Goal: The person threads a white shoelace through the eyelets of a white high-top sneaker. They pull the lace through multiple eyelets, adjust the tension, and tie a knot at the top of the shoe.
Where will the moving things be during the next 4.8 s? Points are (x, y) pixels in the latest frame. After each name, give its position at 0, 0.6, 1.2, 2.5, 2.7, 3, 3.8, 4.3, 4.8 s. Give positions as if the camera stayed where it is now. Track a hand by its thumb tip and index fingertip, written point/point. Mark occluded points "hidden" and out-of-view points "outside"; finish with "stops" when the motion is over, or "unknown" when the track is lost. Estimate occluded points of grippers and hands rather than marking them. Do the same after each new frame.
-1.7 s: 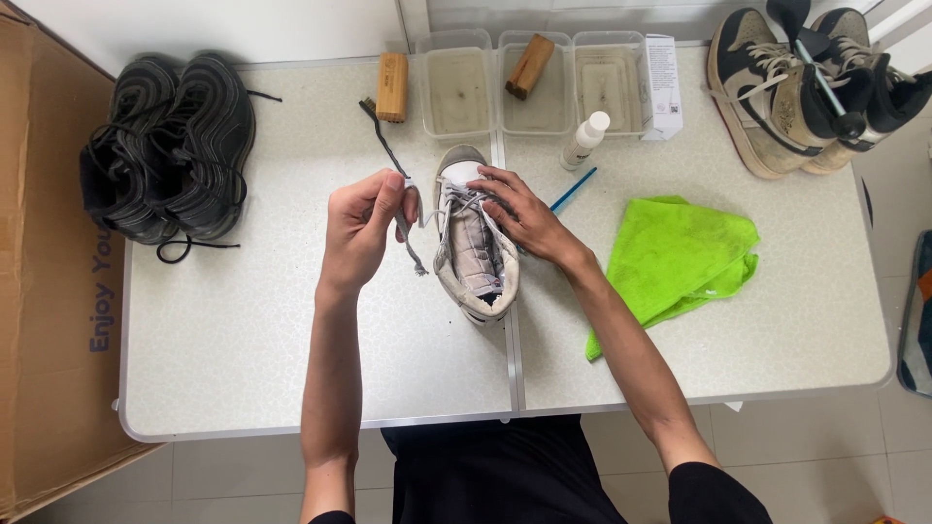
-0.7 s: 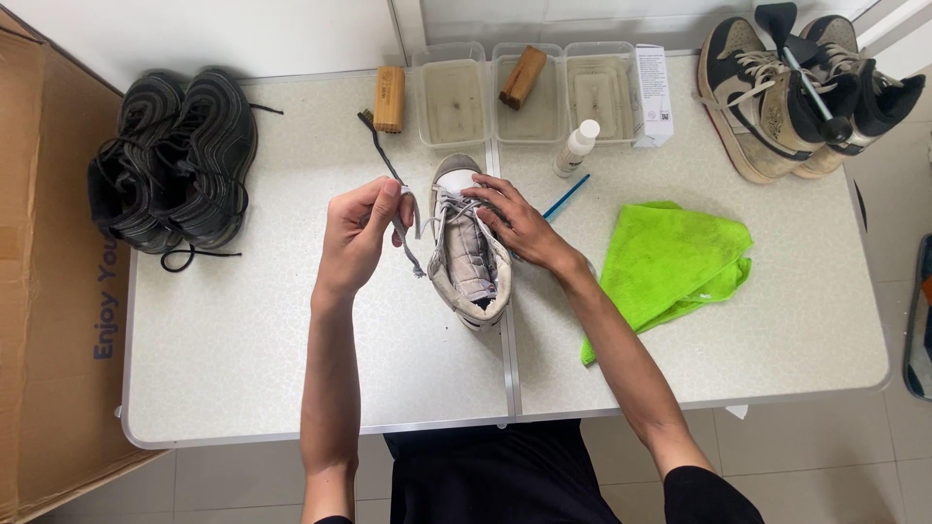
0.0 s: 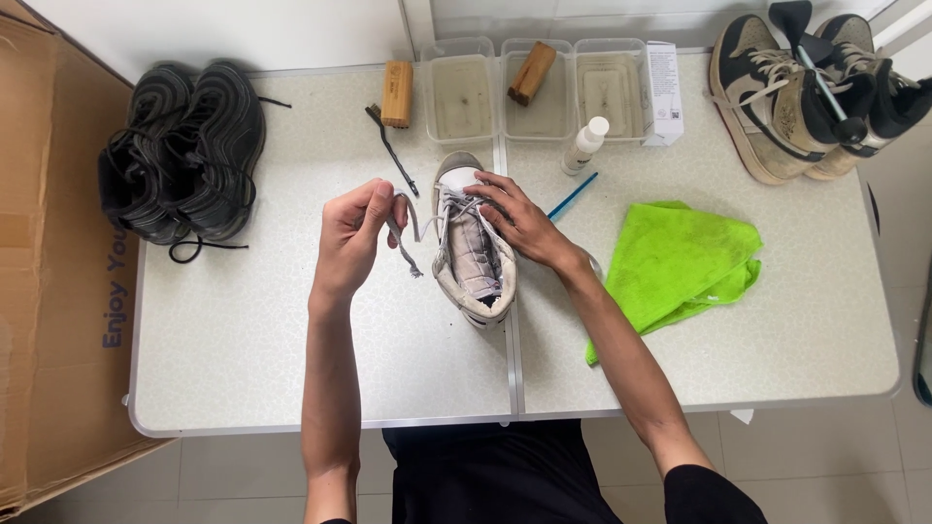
light grey shoelace: (414, 218) (416, 238) (424, 214) (408, 210) (404, 210) (405, 209) (403, 208) (407, 207) (404, 193)
left hand: (387, 182)/(405, 227) (380, 206)/(400, 245) (399, 182)/(416, 222) (372, 164)/(393, 208) (367, 164)/(389, 209) (370, 166)/(391, 208) (368, 165)/(391, 208) (368, 169)/(391, 215) (354, 171)/(384, 213)

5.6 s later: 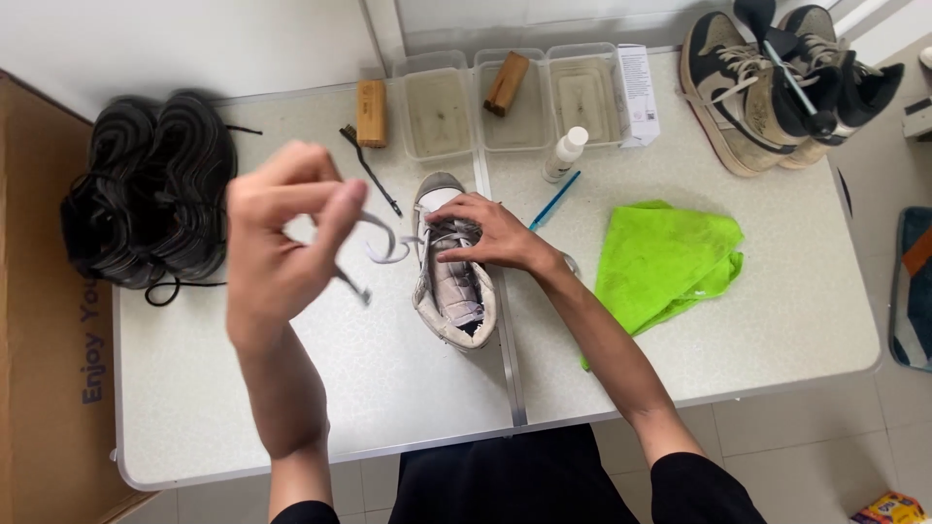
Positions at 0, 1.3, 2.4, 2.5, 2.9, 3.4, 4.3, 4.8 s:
light grey shoelace: (390, 243) (365, 230) (460, 226) (456, 227) (432, 223) (444, 218) (436, 229) (437, 227)
left hand: (366, 181)/(359, 229) (250, 197)/(289, 222) (415, 229)/(423, 217) (411, 220)/(416, 216) (427, 238)/(412, 243) (427, 247)/(420, 236) (423, 254)/(421, 238) (426, 246)/(418, 251)
right hand: (438, 260)/(426, 222) (469, 212)/(432, 220) (568, 197)/(577, 197) (593, 179)/(595, 164) (494, 193)/(477, 130) (470, 218)/(462, 226) (483, 239)/(474, 250) (470, 229)/(462, 234)

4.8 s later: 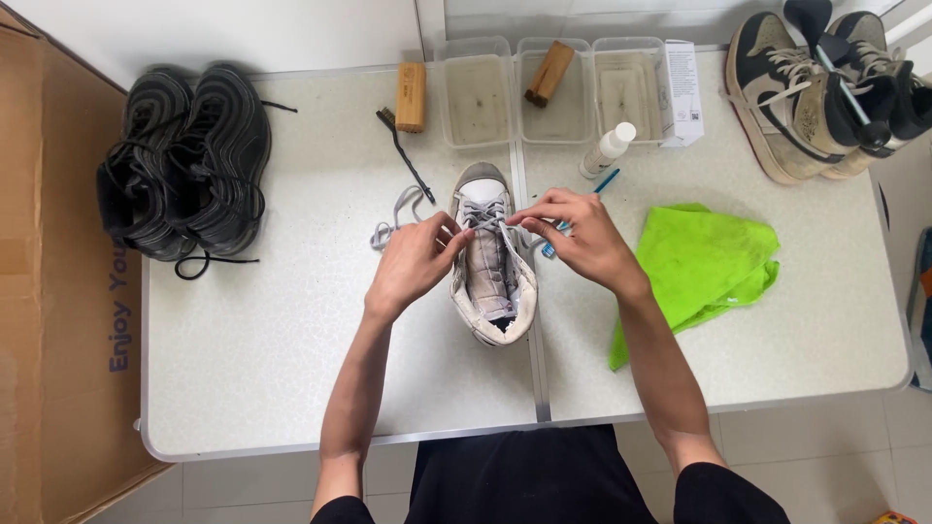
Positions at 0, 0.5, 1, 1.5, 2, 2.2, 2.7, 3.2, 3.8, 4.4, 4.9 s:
light grey shoelace: (486, 217) (472, 214) (472, 216) (477, 213) (471, 214) (472, 212) (470, 212) (465, 218) (463, 226) (466, 215) (465, 219)
right hand: (520, 221)/(511, 226) (482, 221)/(476, 218) (481, 226)/(473, 227) (488, 227)/(480, 229) (481, 230)/(473, 226) (480, 230)/(472, 227) (476, 232)/(467, 226) (468, 239)/(468, 232) (471, 244)/(460, 225) (467, 246)/(468, 237) (465, 247)/(466, 239)

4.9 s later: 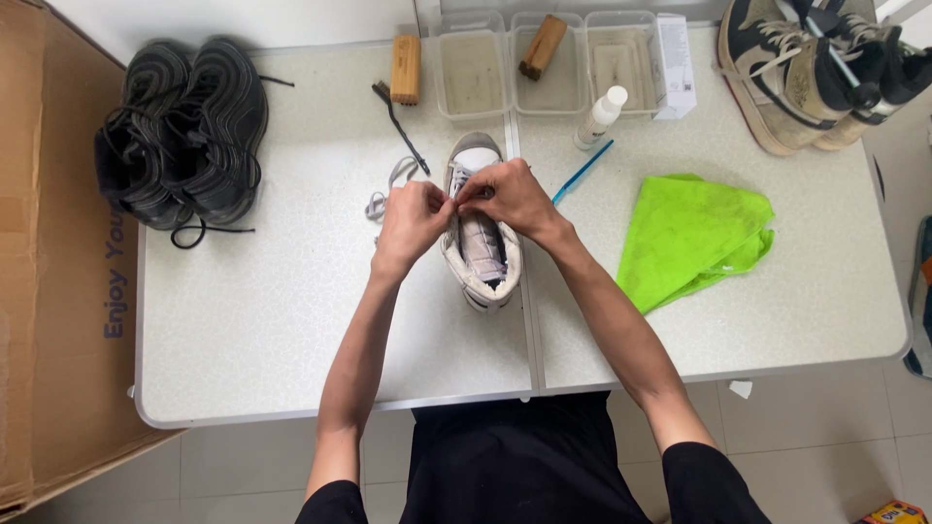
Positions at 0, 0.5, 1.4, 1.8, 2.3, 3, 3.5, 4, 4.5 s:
light grey shoelace: (457, 183) (456, 194) (450, 208) (450, 214) (450, 213) (447, 205) (416, 185) (406, 199) (411, 206)
left hand: (454, 203)/(448, 208) (447, 200)/(448, 202) (449, 200)/(448, 201) (451, 211)/(447, 205) (450, 209)/(448, 203) (441, 199)/(442, 201) (237, 161)/(248, 158) (356, 191)/(363, 175) (392, 234)/(371, 225)
right hand: (458, 210)/(458, 202) (448, 221)/(447, 199) (451, 228)/(449, 210) (451, 228)/(449, 210) (450, 224)/(450, 207) (456, 225)/(448, 201) (470, 221)/(445, 183) (466, 224)/(446, 182) (504, 212)/(487, 216)

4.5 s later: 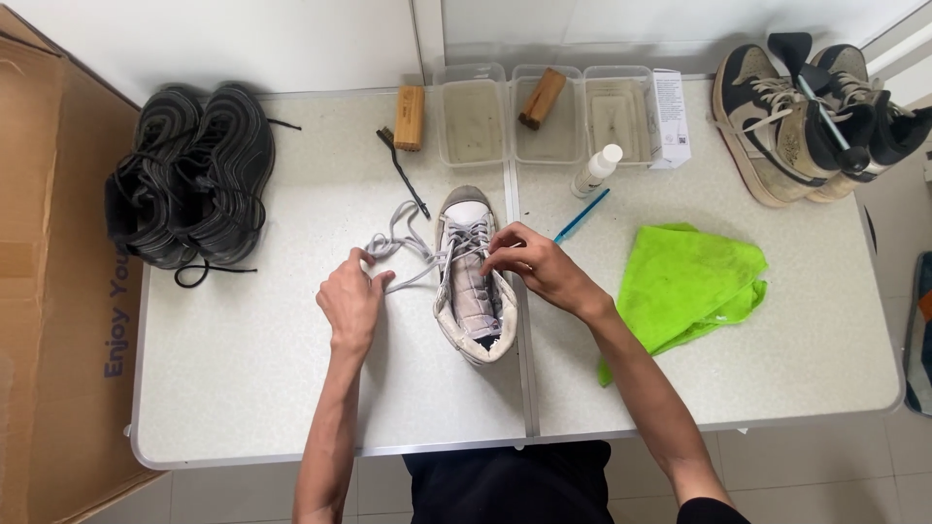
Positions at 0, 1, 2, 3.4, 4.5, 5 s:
light grey shoelace: (408, 250) (418, 245) (427, 265) (388, 282) (384, 282) (384, 293)
white high-top sneaker: (473, 277) (470, 276) (470, 287) (470, 309) stops
left hand: (388, 277)/(369, 268) (419, 248)/(413, 236) (411, 257)/(416, 250) (470, 274)/(458, 273) (457, 269)/(465, 276) (463, 265)/(468, 273)
right hand: (497, 266)/(481, 270) (493, 263)/(483, 265) (493, 266)/(483, 277) (470, 271)/(482, 292) stops

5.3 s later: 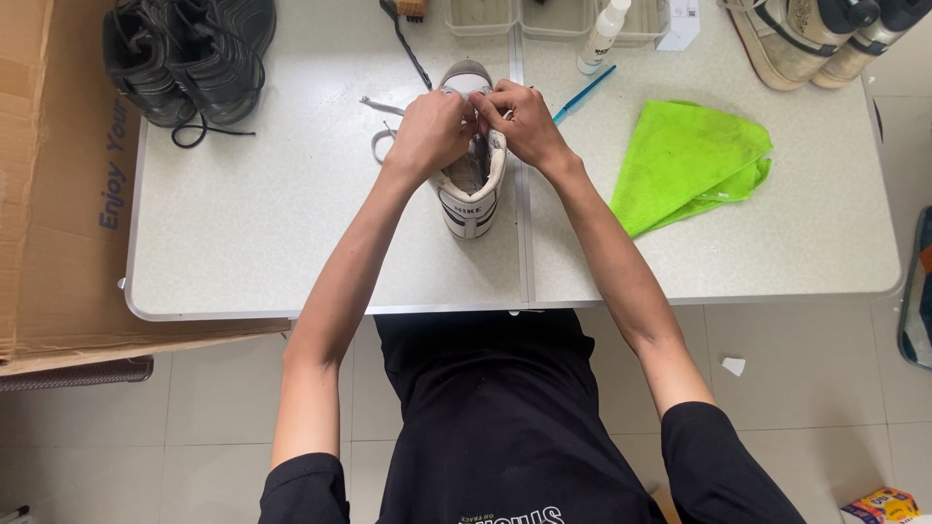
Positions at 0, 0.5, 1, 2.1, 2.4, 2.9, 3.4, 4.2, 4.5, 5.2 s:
light grey shoelace: (386, 137) (384, 134) (478, 113) (481, 114) (484, 115) (486, 112) (447, 95) (433, 100) (431, 105) (357, 82)
left hand: (466, 121)/(472, 133) (474, 129)/(474, 125) (474, 122)/(474, 124) (471, 124)/(474, 123) (473, 125)/(479, 125) (487, 88)/(486, 105) (479, 37)/(480, 57) (429, 34)/(431, 37) (493, 12)/(490, 73) (499, 65)/(506, 63)
right hand: (470, 97)/(481, 131) (469, 93)/(480, 132) (474, 135)/(485, 110) (482, 131)/(493, 129) (487, 130)/(494, 127) (486, 129)/(493, 128) (463, 84)/(473, 93) (476, 71)/(473, 71) (463, 73)/(469, 61) (477, 80)/(476, 48)

